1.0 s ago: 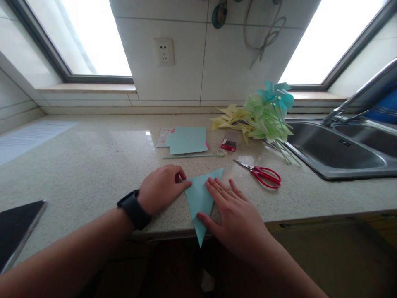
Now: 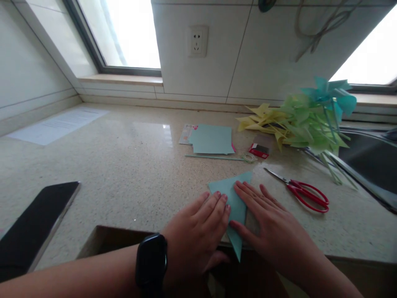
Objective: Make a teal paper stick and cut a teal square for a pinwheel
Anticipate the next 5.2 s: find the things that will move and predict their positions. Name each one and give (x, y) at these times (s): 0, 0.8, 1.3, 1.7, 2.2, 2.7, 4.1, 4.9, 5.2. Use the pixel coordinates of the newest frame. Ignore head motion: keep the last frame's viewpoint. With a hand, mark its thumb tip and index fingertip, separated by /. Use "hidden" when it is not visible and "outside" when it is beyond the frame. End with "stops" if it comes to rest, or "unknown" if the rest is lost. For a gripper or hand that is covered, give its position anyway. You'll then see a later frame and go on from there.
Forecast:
folded teal paper triangle: (233, 203) (233, 199) (232, 197) (231, 197) (233, 197) (232, 199) (232, 200) (232, 201) (230, 228)
left hand: (232, 261)/(231, 210) (228, 238)/(220, 210) (235, 248)/(229, 214) (227, 238)/(229, 214) (225, 235)/(228, 211) (222, 236)/(224, 212) (207, 242)/(203, 232) (221, 242)/(221, 220) (214, 235)/(211, 237)
right hand: (233, 221)/(234, 189) (243, 223)/(244, 199) (248, 232)/(245, 203) (247, 232)/(245, 203) (245, 237)/(234, 211) (245, 244)/(235, 215) (278, 237)/(271, 213) (312, 138)/(292, 146) (301, 146)/(288, 156)

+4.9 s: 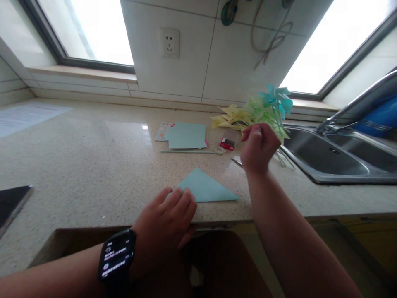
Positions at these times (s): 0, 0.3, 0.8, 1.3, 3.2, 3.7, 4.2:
folded teal paper triangle: (202, 187) (200, 210) (202, 218) (200, 221) (201, 222) (200, 221) (202, 224)
left hand: (192, 223)/(193, 204) (186, 218)/(182, 219) (196, 211)/(183, 225) (197, 211)/(183, 220) (196, 213)/(186, 222) stops
right hand: (256, 128)/(244, 135) (250, 134)/(243, 144) (274, 175)/(263, 184) (248, 120)/(242, 130) (360, 199)/(357, 204) unknown

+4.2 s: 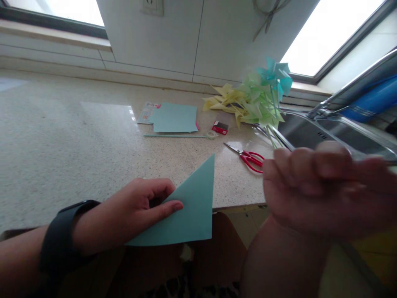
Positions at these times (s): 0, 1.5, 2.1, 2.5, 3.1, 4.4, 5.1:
folded teal paper triangle: (189, 213) (197, 191) (198, 184) (194, 193) (189, 188) (193, 172) (180, 159)
left hand: (182, 204)/(171, 213) (180, 212)/(188, 192) (168, 208)/(186, 192) (169, 212)/(179, 195) (156, 209)/(166, 194) (176, 212)/(187, 192) (173, 208)/(172, 177)

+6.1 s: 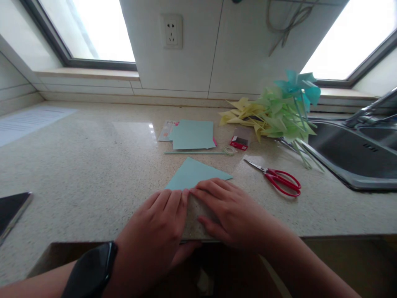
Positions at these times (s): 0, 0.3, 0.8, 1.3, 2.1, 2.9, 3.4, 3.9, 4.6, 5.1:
folded teal paper triangle: (194, 175) (192, 176) (192, 177) (198, 183) (194, 184) (195, 186) (202, 211) (215, 229) (206, 204) (209, 208)
left hand: (195, 234)/(188, 204) (186, 235)/(177, 212) (181, 235)/(162, 223) (204, 252)/(199, 197) (192, 233)/(189, 206) (184, 236)/(179, 207) (193, 236)/(198, 212) (199, 239)/(209, 232) (196, 211)/(203, 219) (199, 208)/(198, 206)
right hand: (199, 220)/(191, 195) (209, 204)/(201, 191) (235, 189)/(224, 183) (230, 198)/(228, 189) (208, 227)/(199, 203) (226, 222)/(212, 206) (252, 149)/(244, 161) (241, 143)/(238, 153) (267, 163)/(259, 173) (258, 135)/(250, 147)

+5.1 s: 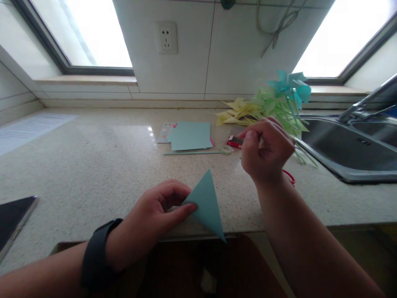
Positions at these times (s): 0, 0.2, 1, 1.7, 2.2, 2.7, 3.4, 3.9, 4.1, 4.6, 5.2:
folded teal paper triangle: (206, 204) (205, 200) (218, 235) (221, 234) (225, 232) (222, 225) (223, 223) (223, 223) (226, 232) (226, 230) (225, 235)
left hand: (197, 204)/(196, 202) (197, 204)/(196, 200) (202, 238)/(202, 239) (206, 236)/(209, 216) (202, 234)/(196, 225) (201, 233)/(192, 233) (205, 230)/(198, 206) (203, 223)/(206, 215) (203, 220)/(207, 209) (202, 223)/(204, 217) (201, 223)/(203, 221)
right hand: (249, 133)/(242, 145) (280, 158)/(269, 164) (241, 260)/(237, 201) (232, 218)/(237, 219) (243, 243)/(249, 186) (228, 243)/(224, 244) (230, 219)/(231, 222) (231, 224)/(238, 207) (236, 266)/(235, 203) (243, 241)/(242, 192) (272, 263)/(233, 212)

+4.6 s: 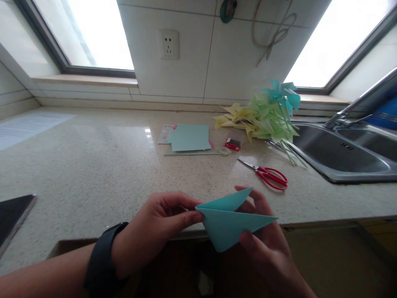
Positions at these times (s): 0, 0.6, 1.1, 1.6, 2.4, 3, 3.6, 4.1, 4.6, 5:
folded teal paper triangle: (228, 223) (227, 228) (222, 226) (219, 228) (218, 227) (216, 227) (213, 226) stops
left hand: (205, 217)/(206, 212) (204, 217)/(205, 216) (207, 218)/(204, 221) (203, 214)/(199, 219) (201, 214)/(199, 215) (200, 211)/(199, 217) (202, 216)/(199, 211) (199, 214)/(196, 217) (199, 214)/(196, 216) (200, 211)/(197, 211)
right hand: (243, 232)/(241, 189) (269, 248)/(233, 207) (239, 210)/(232, 216) (236, 212)/(230, 213) (239, 206)/(234, 212) (238, 209)/(238, 214) (237, 211)/(238, 218) (235, 212)/(235, 219) (237, 212)/(235, 212) (243, 208)/(241, 213)

